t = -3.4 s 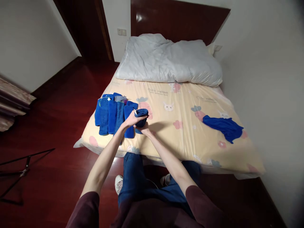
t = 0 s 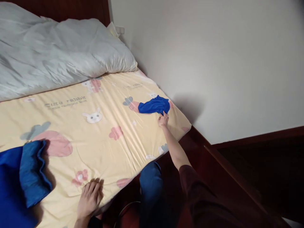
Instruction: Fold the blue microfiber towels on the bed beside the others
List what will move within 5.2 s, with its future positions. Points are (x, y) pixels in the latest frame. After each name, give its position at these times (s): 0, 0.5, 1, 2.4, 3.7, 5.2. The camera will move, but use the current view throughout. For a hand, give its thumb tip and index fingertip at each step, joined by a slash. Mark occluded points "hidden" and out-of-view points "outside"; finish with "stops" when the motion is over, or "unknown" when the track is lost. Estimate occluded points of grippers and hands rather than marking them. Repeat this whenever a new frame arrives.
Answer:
bright blue microfiber towel: (156, 105) (155, 139) (154, 176) outside outside outside
left hand: (98, 188)/(102, 183) (97, 189)/(102, 182) outside outside unknown
right hand: (161, 118)/(159, 114) (156, 165)/(155, 163) outside outside outside (214, 183)/(204, 174)

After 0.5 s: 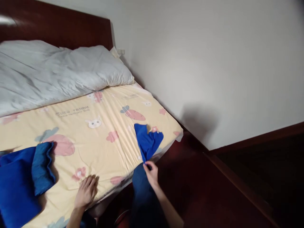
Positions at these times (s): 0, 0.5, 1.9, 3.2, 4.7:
bright blue microfiber towel: (148, 142) (142, 171) outside outside outside
left hand: (94, 183)/(99, 178) outside/(126, 217) outside unknown
right hand: (145, 164)/(145, 163) (149, 216)/(145, 221) outside (150, 221)/(146, 223) (181, 169)/(176, 164)

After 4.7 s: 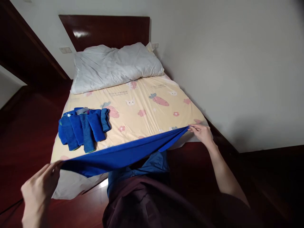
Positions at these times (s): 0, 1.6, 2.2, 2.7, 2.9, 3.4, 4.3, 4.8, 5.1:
bright blue microfiber towel: (124, 154) (150, 101) (147, 118) stops
left hand: (58, 165)/(62, 158) (101, 103)/(105, 100) (115, 133)/(117, 132) (116, 141)/(119, 139) (123, 133)/(124, 129) (143, 125)/(142, 120) (122, 132)/(117, 127) (121, 133)/(116, 128) (134, 125)/(131, 119)
right hand: (190, 127)/(187, 126) (192, 93)/(191, 91) (179, 121)/(178, 121) (184, 124)/(181, 124) (177, 119)/(176, 116) (143, 123)/(141, 119) (167, 118)/(169, 114) (173, 118)/(176, 115) (158, 114)/(158, 111)

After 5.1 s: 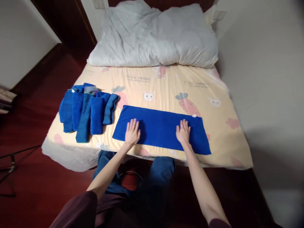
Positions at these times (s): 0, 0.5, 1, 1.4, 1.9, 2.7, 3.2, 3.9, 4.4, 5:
left hand: (139, 130)/(138, 120) (153, 122)/(155, 116) (136, 113)/(132, 106) (132, 110)/(128, 104) (132, 109)/(128, 103) (122, 136)/(119, 127) (113, 162)/(112, 153) (115, 168)/(118, 163) (117, 167)/(120, 163) (160, 113)/(163, 111)
right hand: (177, 126)/(180, 121) (154, 120)/(154, 113) (167, 117)/(169, 111) (181, 116)/(185, 111) (193, 116)/(197, 112) (197, 140)/(202, 134) (197, 157)/(204, 155) (158, 156)/(160, 153) (158, 145)/(159, 148) (157, 143)/(158, 145)

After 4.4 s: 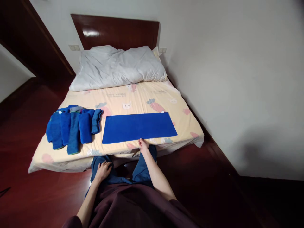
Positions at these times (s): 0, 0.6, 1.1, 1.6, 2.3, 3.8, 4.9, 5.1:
bright blue microfiber towel: (139, 127) (139, 127) (139, 127) (139, 126) (138, 124) (105, 156) (123, 128) (123, 130)
left hand: (111, 165)/(114, 163) (137, 115)/(140, 114) (141, 114)/(141, 114) (140, 111)/(140, 111) (133, 104)/(134, 103) (63, 144)/(69, 137) (103, 142)/(104, 137) (105, 146)/(104, 142)
right hand: (140, 137)/(142, 139) (140, 137)/(141, 139) (141, 136)/(142, 138) (142, 139)/(143, 141) (148, 135)/(150, 139) (147, 140)/(150, 130) (137, 137)/(140, 137) (137, 141)/(140, 141)

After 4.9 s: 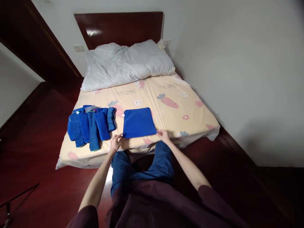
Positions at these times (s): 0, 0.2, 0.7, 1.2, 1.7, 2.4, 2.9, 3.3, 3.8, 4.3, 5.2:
left hand: (122, 138)/(123, 133) (124, 141)/(122, 138) (126, 141)/(124, 141) (124, 118)/(124, 119) (124, 112)/(124, 112) (127, 113)/(126, 112) (123, 109)/(123, 109) (144, 130)/(146, 130) (156, 131)/(157, 130) (157, 133)/(158, 133) (135, 115)/(133, 110)
right hand: (155, 131)/(157, 131) (154, 135)/(156, 135) (156, 138)/(157, 137) (148, 116)/(150, 116) (150, 109)/(150, 111) (147, 109)/(148, 110) (146, 106)/(145, 105) (151, 116)/(150, 116) (149, 111)/(149, 112) (151, 111)/(151, 111) (139, 113)/(140, 108)

